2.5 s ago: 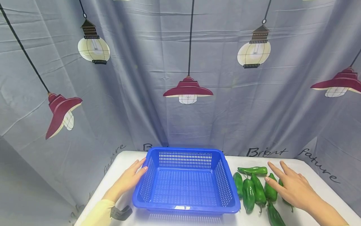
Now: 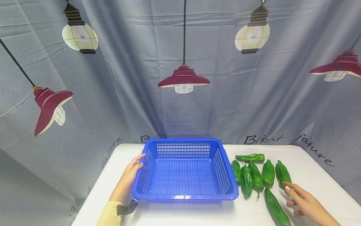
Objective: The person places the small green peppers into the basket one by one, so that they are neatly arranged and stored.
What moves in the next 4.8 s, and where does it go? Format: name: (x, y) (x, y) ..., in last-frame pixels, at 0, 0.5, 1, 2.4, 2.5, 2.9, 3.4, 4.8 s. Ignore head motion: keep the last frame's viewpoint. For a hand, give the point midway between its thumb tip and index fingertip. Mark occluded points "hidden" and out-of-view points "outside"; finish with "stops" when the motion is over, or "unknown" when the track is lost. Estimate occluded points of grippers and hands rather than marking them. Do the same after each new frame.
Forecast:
small green pepper: (276, 208) (276, 208) (276, 208) (271, 208) (271, 208) (271, 207) (263, 193) (191, 159)
right hand: (290, 186) (286, 191) (278, 196) (273, 203) (273, 203) (274, 201) (264, 185) (194, 152)

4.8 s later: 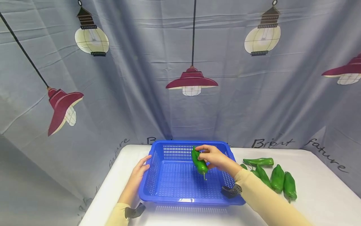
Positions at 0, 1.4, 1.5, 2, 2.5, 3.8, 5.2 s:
small green pepper: (199, 161) (170, 174) stops
right hand: (201, 155) (170, 169) (170, 170) (170, 168) (174, 160) (291, 161) (299, 178)

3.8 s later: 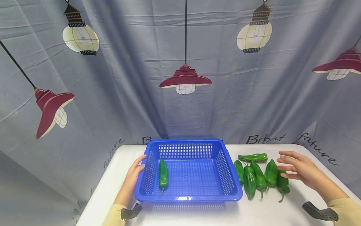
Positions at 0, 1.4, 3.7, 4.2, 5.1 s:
small green pepper: (283, 181) (283, 181) (284, 182) (275, 173) (256, 155)
right hand: (284, 156) (292, 172) (289, 175) unknown

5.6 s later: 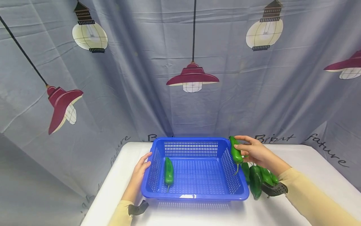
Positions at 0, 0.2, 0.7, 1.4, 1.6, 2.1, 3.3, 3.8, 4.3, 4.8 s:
small green pepper: (236, 151) (223, 149) (202, 150) (182, 159) (181, 165) (181, 168) (177, 171) stops
right hand: (238, 142) (226, 142) (204, 143) (184, 154) (183, 159) (182, 163) (181, 163) (189, 154) (237, 139) (280, 148)

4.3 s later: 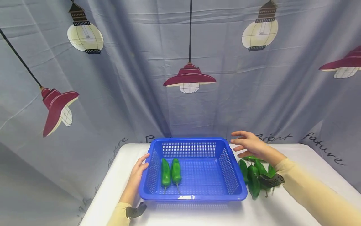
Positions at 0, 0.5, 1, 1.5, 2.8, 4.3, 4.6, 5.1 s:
small green pepper: (274, 172) (274, 172) (274, 172) (274, 172) (274, 172) (252, 156) (241, 150) (219, 150)
right hand: (235, 139) (278, 147) (286, 157) unknown

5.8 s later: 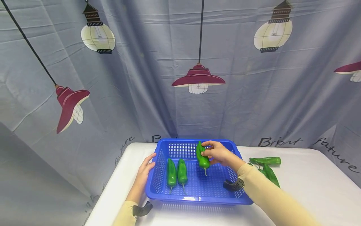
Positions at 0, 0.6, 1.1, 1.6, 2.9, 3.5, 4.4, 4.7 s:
small green pepper: (202, 156) (195, 163) (195, 167) (192, 172) stops
right hand: (205, 151) (198, 159) (196, 163) (197, 165) (232, 140) (285, 156) (283, 173) (278, 173)

